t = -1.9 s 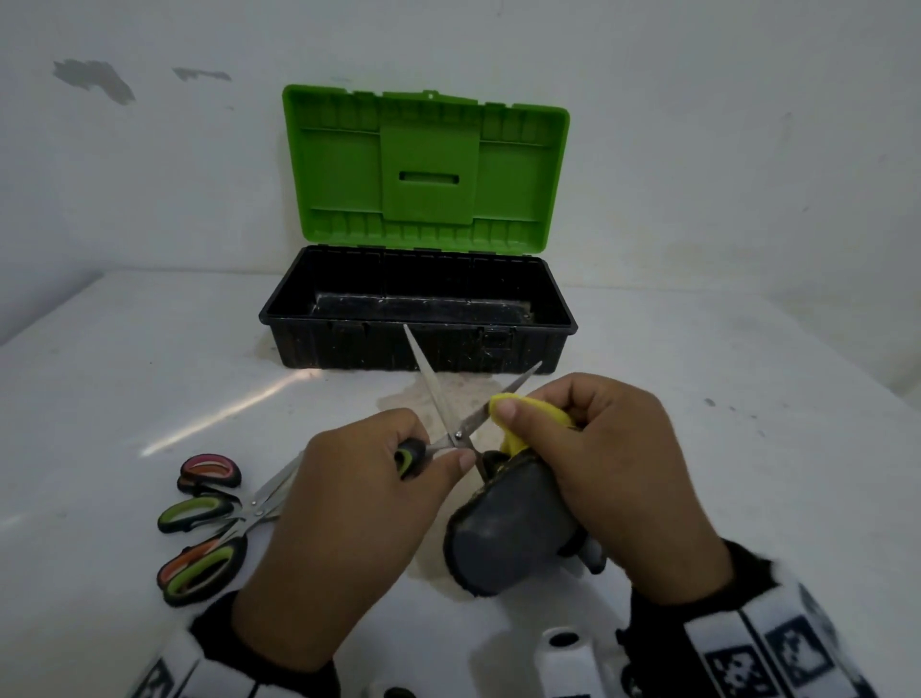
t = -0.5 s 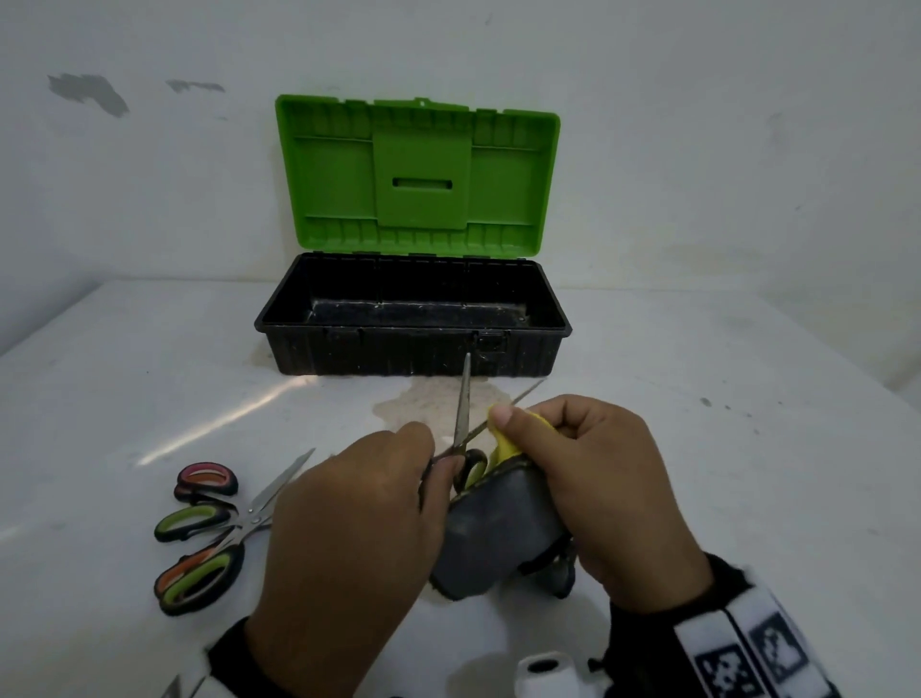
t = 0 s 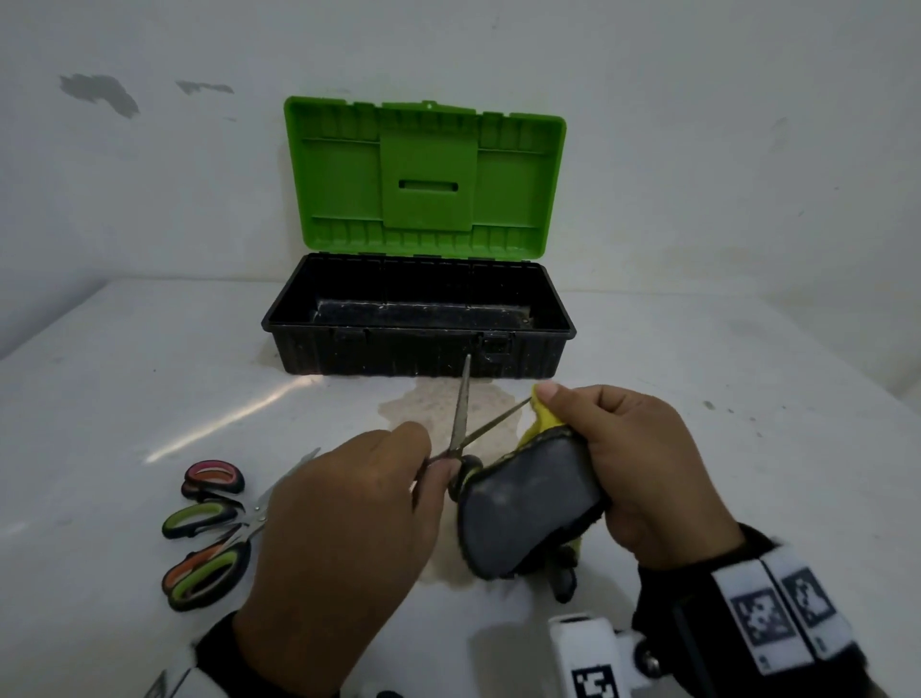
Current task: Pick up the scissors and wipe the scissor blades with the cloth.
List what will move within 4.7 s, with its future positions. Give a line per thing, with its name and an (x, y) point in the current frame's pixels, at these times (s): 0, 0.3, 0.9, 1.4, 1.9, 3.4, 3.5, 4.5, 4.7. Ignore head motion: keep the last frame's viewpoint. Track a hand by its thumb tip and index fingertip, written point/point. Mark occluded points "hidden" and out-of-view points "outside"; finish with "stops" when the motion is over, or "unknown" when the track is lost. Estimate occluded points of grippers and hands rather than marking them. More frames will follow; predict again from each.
green and black handled scissors: (455, 452) (448, 450) (463, 449) (455, 454) (456, 454) (441, 453) (446, 458) (440, 474) (450, 481)
yellow and grey cloth: (530, 492) (572, 467) (527, 476) (514, 505) (513, 505) (613, 516) (615, 510) (488, 542) (503, 565)
left hand: (457, 488)/(421, 497) (463, 455)/(419, 478) (483, 458)/(432, 488) (480, 461)/(423, 488) (480, 465)/(422, 490) (390, 395)/(407, 431) (400, 393)/(421, 433) (426, 407)/(457, 438) (433, 412)/(461, 437)
right hand: (538, 383)/(547, 424) (583, 368)/(582, 399) (491, 441)/(493, 434) (499, 454)/(486, 441) (499, 456)/(482, 449) (618, 418)/(615, 426) (609, 412)/(604, 418) (466, 470)/(456, 457) (472, 477)/(461, 459)

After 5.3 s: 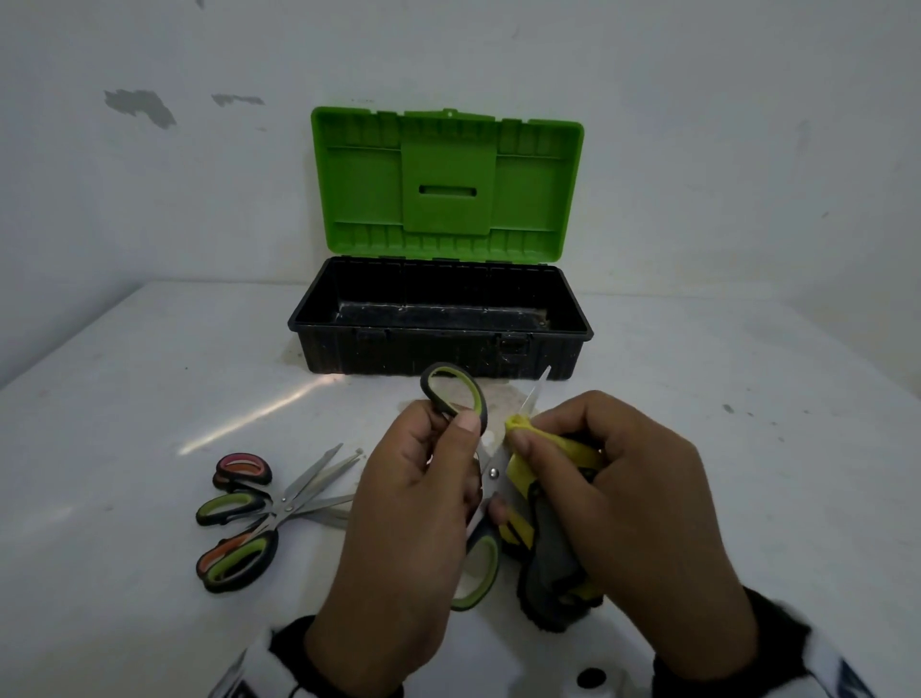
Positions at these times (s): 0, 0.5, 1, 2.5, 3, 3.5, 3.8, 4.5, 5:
green and black handled scissors: (492, 474) (491, 469) (492, 480) (492, 473) (518, 449) (495, 460) (503, 434) (513, 434) (521, 452)
yellow and grey cloth: (547, 533) (551, 530) (558, 501) (560, 533) (569, 529) (575, 526) (545, 555) (556, 541) (562, 543)
left hand: (464, 410)/(490, 435) (457, 423)/(495, 431) (464, 419)/(490, 441) (489, 416)/(494, 452) (521, 437)/(514, 469) (488, 423)/(498, 440) (505, 427)/(515, 436) (523, 444)/(525, 444) (526, 464)/(520, 447)
right hand: (515, 441)/(527, 448) (508, 467)/(516, 467) (524, 405)/(551, 420) (532, 422)/(555, 449) (542, 407)/(562, 439) (557, 414)/(576, 447) (508, 442)/(529, 470) (529, 416)/(546, 448) (536, 418)/(554, 451)

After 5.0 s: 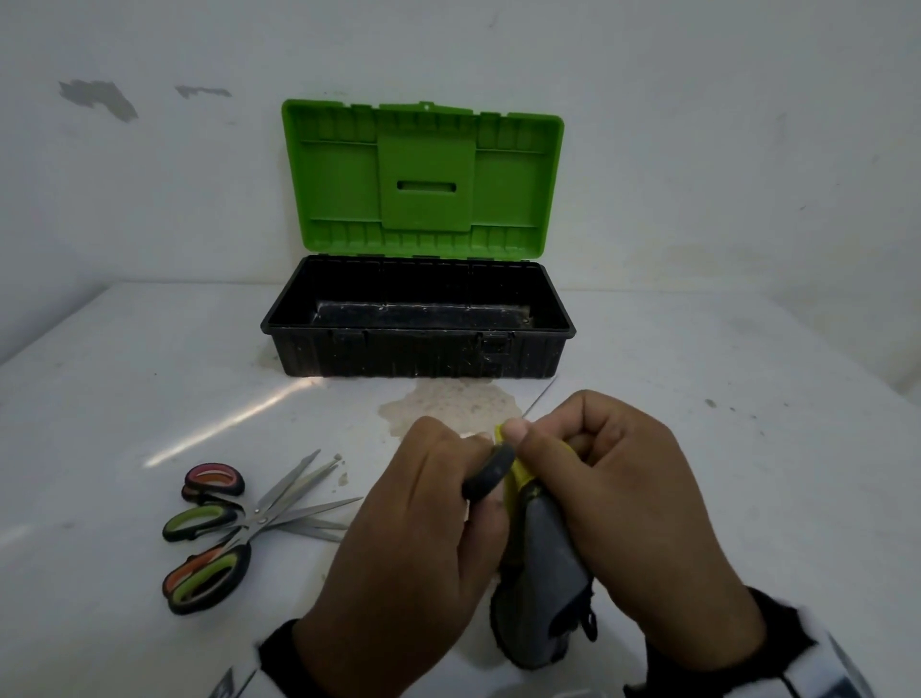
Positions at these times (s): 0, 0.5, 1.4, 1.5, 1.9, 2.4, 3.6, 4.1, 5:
green and black handled scissors: (497, 461) (463, 483) (464, 487) (463, 489) (452, 498) (456, 496) (494, 523) (479, 496) (490, 501)
yellow and grey cloth: (541, 554) (580, 478) (552, 543) (556, 541) (549, 542) (556, 516) (590, 415) (538, 482) (548, 533)
left hand: (502, 474)/(497, 456) (450, 430)/(463, 463) (431, 415)/(462, 433) (431, 418)/(464, 432) (432, 427)/(470, 442) (437, 427)/(474, 441) (470, 447)/(494, 473) (461, 426)/(481, 451) (476, 437)/(492, 456)
right hand: (513, 423)/(533, 457) (577, 363)/(588, 397) (523, 430)/(537, 442) (516, 437)/(528, 448) (517, 433)/(532, 448) (537, 401)/(548, 428) (623, 347)/(627, 365) (550, 462)/(553, 488) (518, 492)/(511, 496)

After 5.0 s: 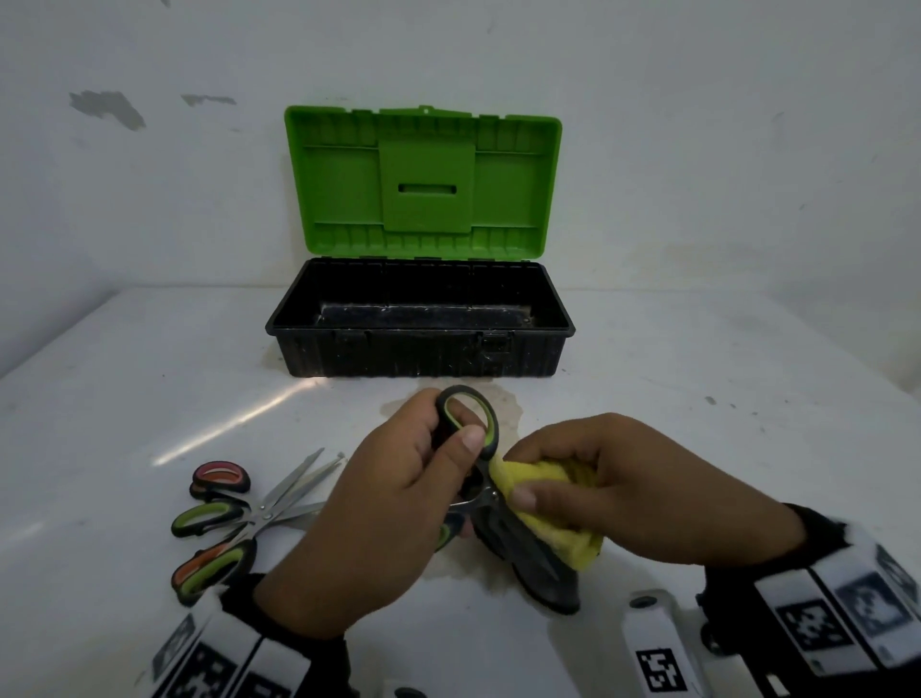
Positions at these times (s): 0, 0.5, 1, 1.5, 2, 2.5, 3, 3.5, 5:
green and black handled scissors: (486, 494) (489, 495) (493, 493) (472, 481) (460, 445) (455, 459) (468, 455) (472, 444) (432, 422)
yellow and grey cloth: (544, 525) (546, 523) (542, 524) (602, 503) (517, 487) (503, 503) (520, 499) (533, 502) (575, 494)
left hand: (473, 431)/(488, 451) (464, 432)/(474, 459) (455, 427)/(473, 453) (432, 416)/(456, 435) (407, 394)/(437, 403) (420, 400)/(438, 416) (434, 398)/(454, 413) (410, 393)/(437, 397) (361, 386)/(391, 387)
right hand: (514, 486)/(508, 490) (516, 491)/(515, 497) (508, 483)/(535, 512) (588, 454)/(594, 476) (529, 439)/(541, 496) (464, 461)/(502, 461) (481, 447)/(544, 461) (494, 460)/(558, 457) (558, 449)/(633, 442)

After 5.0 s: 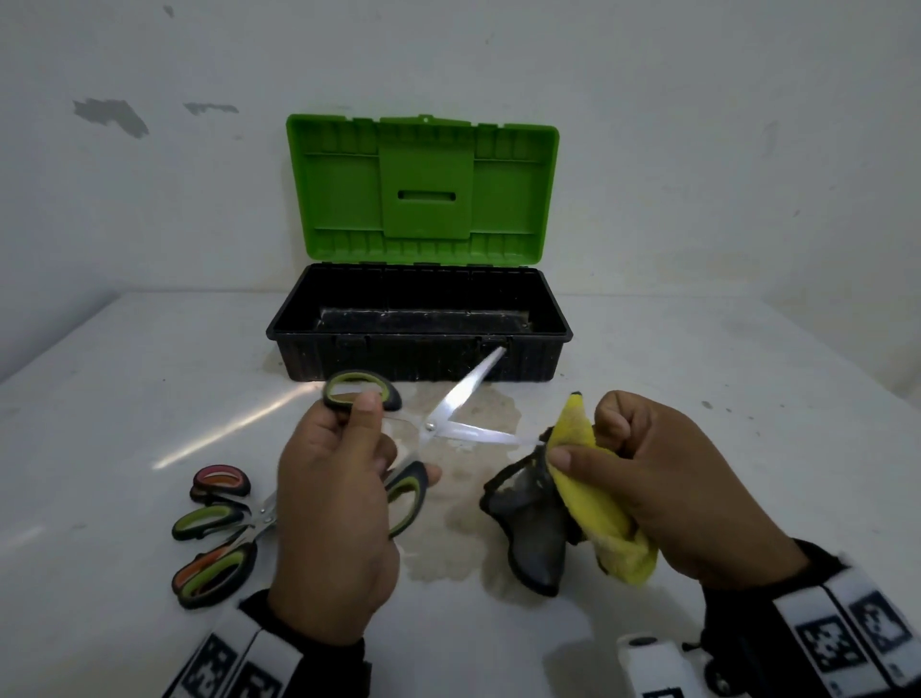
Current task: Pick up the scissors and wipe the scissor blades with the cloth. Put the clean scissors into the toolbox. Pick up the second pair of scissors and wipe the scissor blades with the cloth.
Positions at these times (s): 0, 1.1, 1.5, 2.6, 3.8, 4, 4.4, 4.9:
green and black handled scissors: (432, 426) (441, 404) (466, 393) (377, 271) (311, 327) (306, 315) hidden hidden
yellow and grey cloth: (573, 496) (549, 498) stops
left hand: (362, 390)/(391, 391) (380, 394)/(400, 397) (383, 401)/(411, 417) (249, 298)/(228, 298) (302, 335)/(297, 294) (302, 331)/(288, 291) (268, 332)/(246, 320) (196, 486)/(177, 491)
right hand: (556, 452)/(630, 445) (456, 457)/(462, 471) (481, 439)/(482, 453) (378, 308)/(381, 317) (321, 328)/(330, 320) (315, 302)/(339, 315) (301, 329)/(324, 354) (262, 511)/(294, 538)

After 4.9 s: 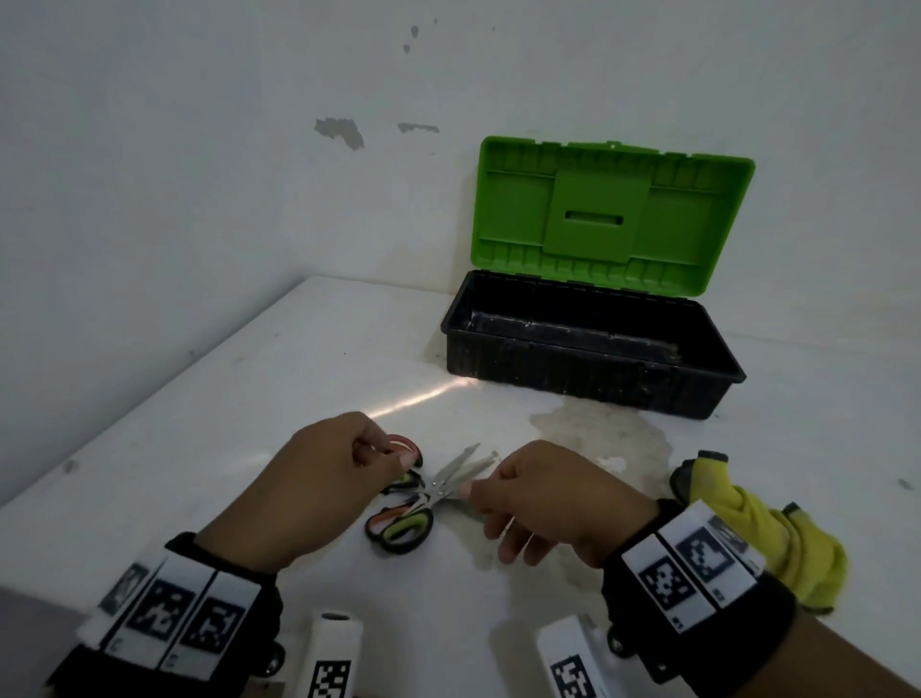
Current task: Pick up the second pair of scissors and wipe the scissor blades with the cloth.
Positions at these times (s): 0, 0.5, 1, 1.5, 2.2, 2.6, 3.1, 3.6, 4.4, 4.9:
yellow and grey cloth: (763, 533) (763, 533) (763, 533) (763, 533) (795, 539) (821, 558) (784, 571) (776, 549) stops
green and black handled scissors: (430, 494) (435, 494) (539, 438) (592, 462) (634, 461) (671, 471) (673, 479) stops
left hand: (413, 450)/(394, 450) (421, 521)/(408, 492) (476, 416)/(448, 412) (593, 484)/(587, 501) (646, 480)/(638, 498) (699, 491)/(663, 495) (700, 494)/(659, 500) (708, 498)/(652, 500) (717, 508)/(659, 511) (712, 503)/(660, 503)
right hand: (460, 484)/(479, 515) (441, 509)/(443, 541) (549, 485)/(546, 501) (757, 498)/(771, 519) (798, 509)/(818, 529) (786, 471)/(797, 486) (725, 493)/(732, 491) (717, 475)/(756, 474) (718, 461)/(749, 488) (729, 449)/(765, 473)

